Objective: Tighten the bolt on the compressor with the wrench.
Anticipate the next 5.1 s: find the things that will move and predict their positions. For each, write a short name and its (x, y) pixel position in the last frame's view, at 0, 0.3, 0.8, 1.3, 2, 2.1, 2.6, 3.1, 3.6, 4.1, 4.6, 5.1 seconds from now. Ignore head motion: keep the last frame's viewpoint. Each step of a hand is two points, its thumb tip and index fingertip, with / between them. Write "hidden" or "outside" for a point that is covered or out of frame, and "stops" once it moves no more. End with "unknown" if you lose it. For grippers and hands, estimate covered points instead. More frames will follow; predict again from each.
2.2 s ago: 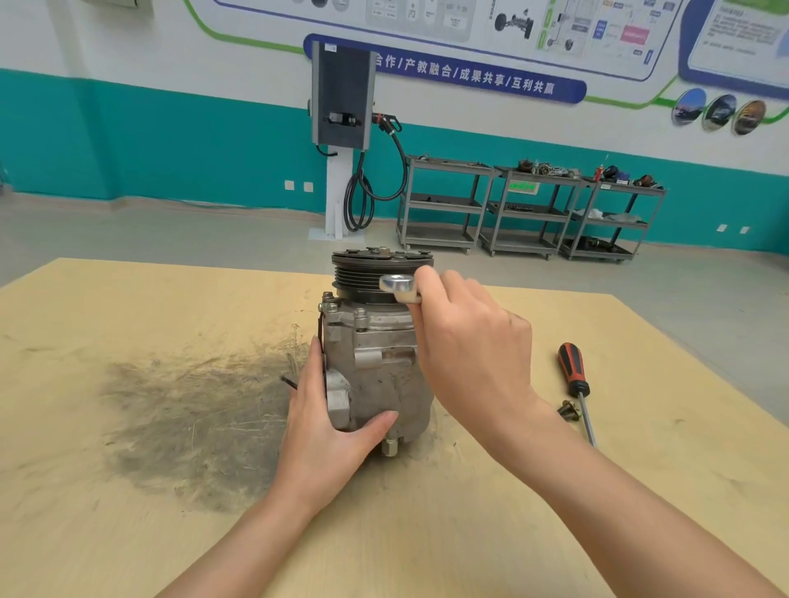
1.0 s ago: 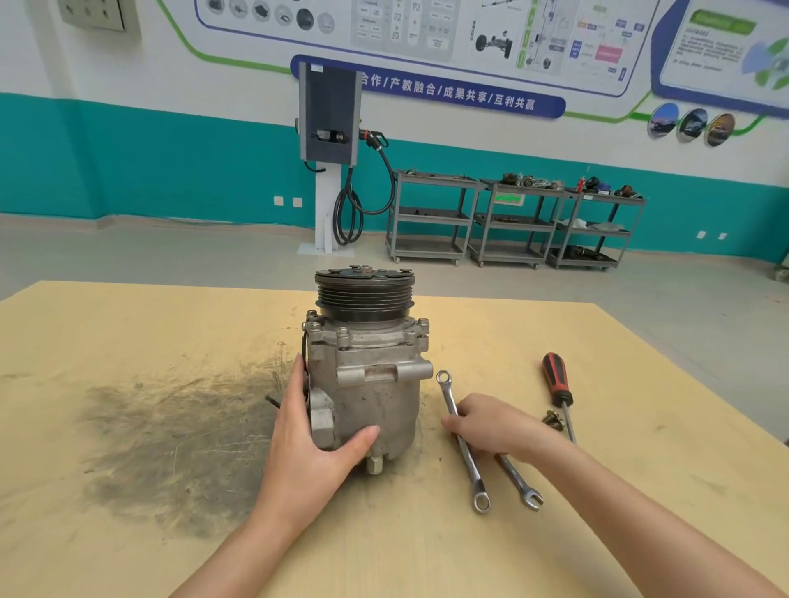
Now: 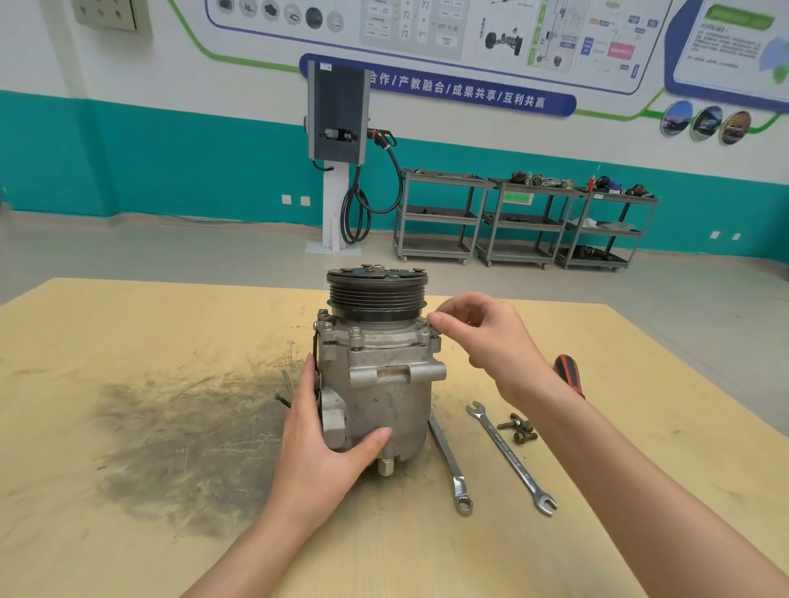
small dark hex bolt: (507, 425) (507, 425) (507, 425) (507, 425) (507, 425) (507, 425) (504, 404) (440, 313) (425, 312) (422, 312) (424, 316) (424, 319)
right hand: (427, 311)/(433, 316) (427, 311)/(433, 318) (440, 310)/(440, 314) (541, 392)/(533, 396) (540, 398)/(527, 408) (526, 408)/(516, 414) (500, 400)/(504, 395) (438, 313)/(439, 305) (421, 313)/(420, 303) (416, 315)/(415, 304) (423, 316)/(424, 319) (425, 313)/(422, 319)

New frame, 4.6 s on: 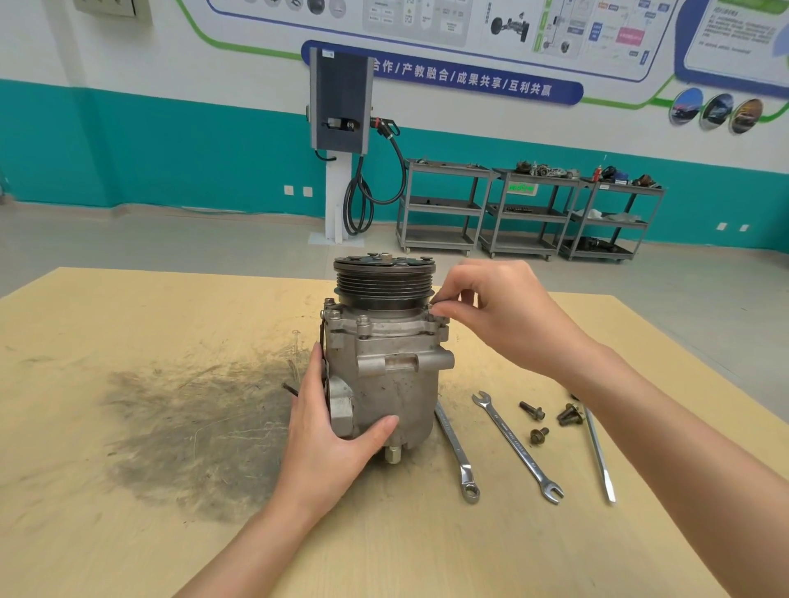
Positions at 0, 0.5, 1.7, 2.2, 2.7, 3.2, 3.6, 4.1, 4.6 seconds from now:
silver offset box-end wrench: (454, 441) (454, 441) (499, 261) (471, 270) (479, 284) (533, 284) (414, 350) (524, 256) (475, 314)
right hand: (431, 305)/(432, 308) (433, 302)/(430, 308) (492, 254)/(500, 262) (462, 267)/(472, 271) (467, 283)/(477, 289) (500, 272)/(507, 288) (403, 307)/(425, 330) (517, 225)/(501, 258) (431, 302)/(436, 312)

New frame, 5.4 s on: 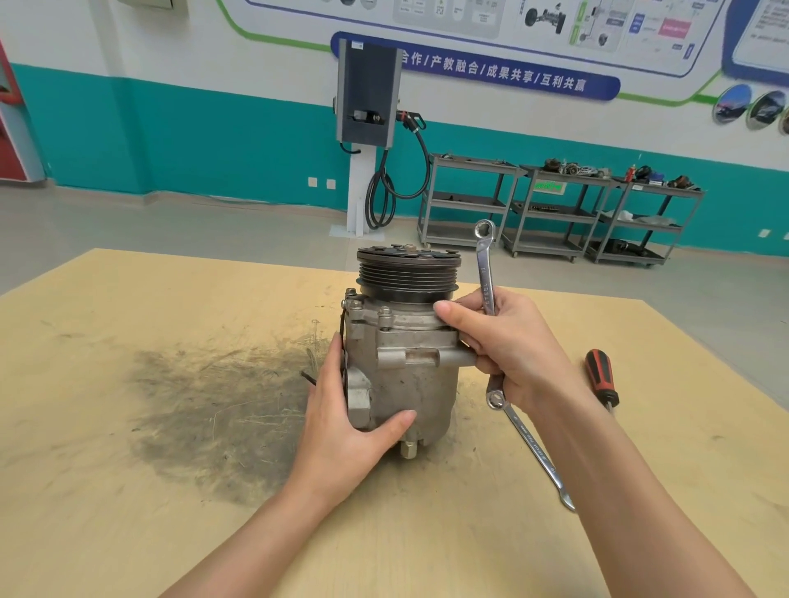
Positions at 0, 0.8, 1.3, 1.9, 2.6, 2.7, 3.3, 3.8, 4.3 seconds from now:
right hand: (434, 305)/(449, 315) (452, 297)/(452, 309) (443, 301)/(455, 314) (451, 296)/(448, 309) (442, 302)/(455, 313) (443, 300)/(450, 312) (457, 298)/(444, 309) (451, 302)/(451, 312) (444, 302)/(460, 315)

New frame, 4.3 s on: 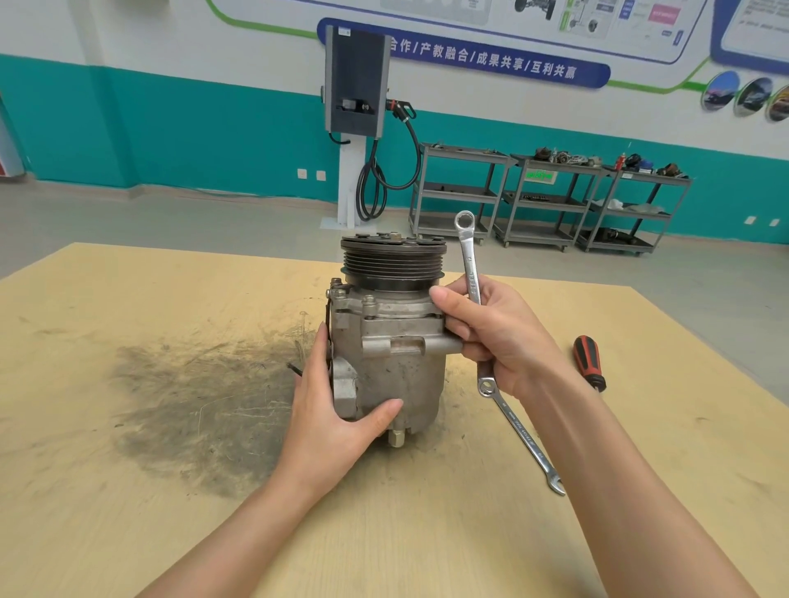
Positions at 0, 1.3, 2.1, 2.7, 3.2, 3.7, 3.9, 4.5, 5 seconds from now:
right hand: (430, 290)/(446, 302) (424, 294)/(445, 303) (426, 291)/(443, 303) (433, 290)/(431, 300) (437, 289)/(427, 297) (433, 290)/(430, 300) stops

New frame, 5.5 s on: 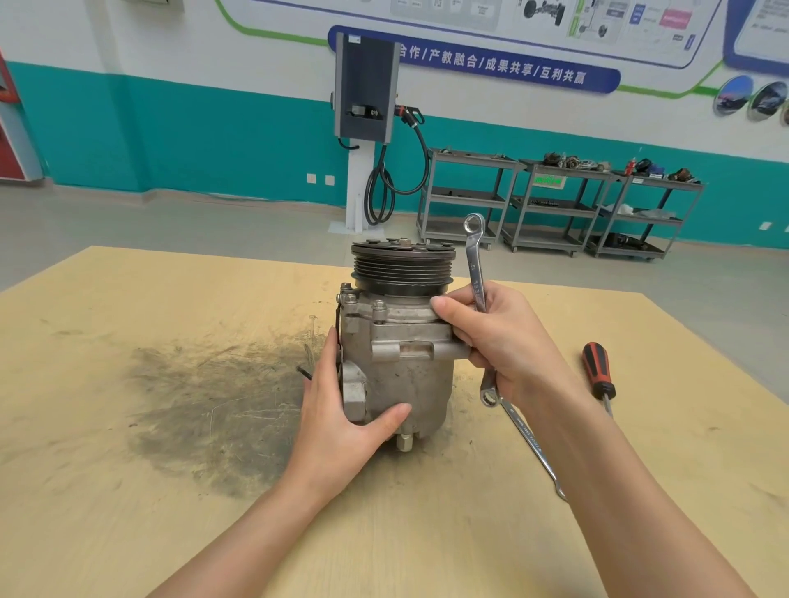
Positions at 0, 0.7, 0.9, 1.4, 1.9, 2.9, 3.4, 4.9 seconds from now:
silver offset box-end wrench: (481, 308) (535, 261) (497, 250) (506, 235) (537, 241) (563, 293) (524, 296) (568, 289)
left hand: (412, 407)/(338, 321) (411, 406)/(335, 320) (410, 407)/(335, 320) (411, 404)/(337, 320) (413, 408)/(338, 317) (413, 409)/(338, 318) (411, 406)/(335, 322) (389, 383)/(338, 324)
right hand: (432, 300)/(442, 309) (535, 221)/(527, 245) (498, 218)/(496, 229) (543, 192)/(504, 216) (584, 198)/(532, 267) (535, 224)/(521, 314) (531, 235)/(488, 317) (532, 215)/(531, 306)

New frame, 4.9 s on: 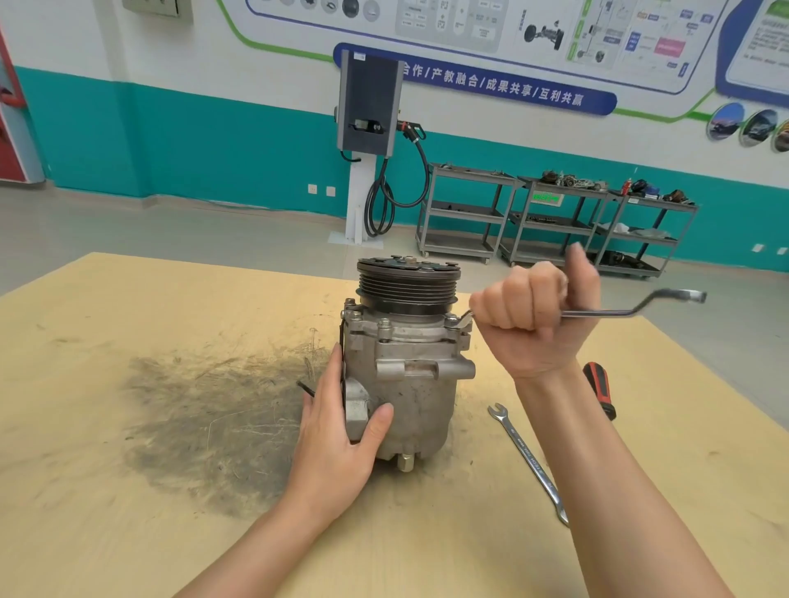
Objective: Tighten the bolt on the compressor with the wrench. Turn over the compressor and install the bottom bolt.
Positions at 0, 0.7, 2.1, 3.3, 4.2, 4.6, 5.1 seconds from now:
grey metal compressor with black pulley: (402, 361) (402, 361) (402, 361) (402, 364) (390, 347) (386, 345) (349, 352)
silver offset box-end wrench: (573, 313) (530, 320) (516, 443) (520, 450) (520, 450) hidden hidden
left hand: (392, 402)/(341, 340) (392, 404)/(339, 341) (391, 407)/(332, 339) (465, 283)/(447, 197) (424, 261)/(412, 263) (398, 248)/(377, 263) (310, 267)/(303, 297)
right hand: (539, 241)/(536, 329) (535, 253)/(496, 339) (520, 423)/(502, 409) (379, 462)/(452, 382) (374, 444)/(439, 343) (410, 424)/(430, 325) (398, 353)/(392, 313)

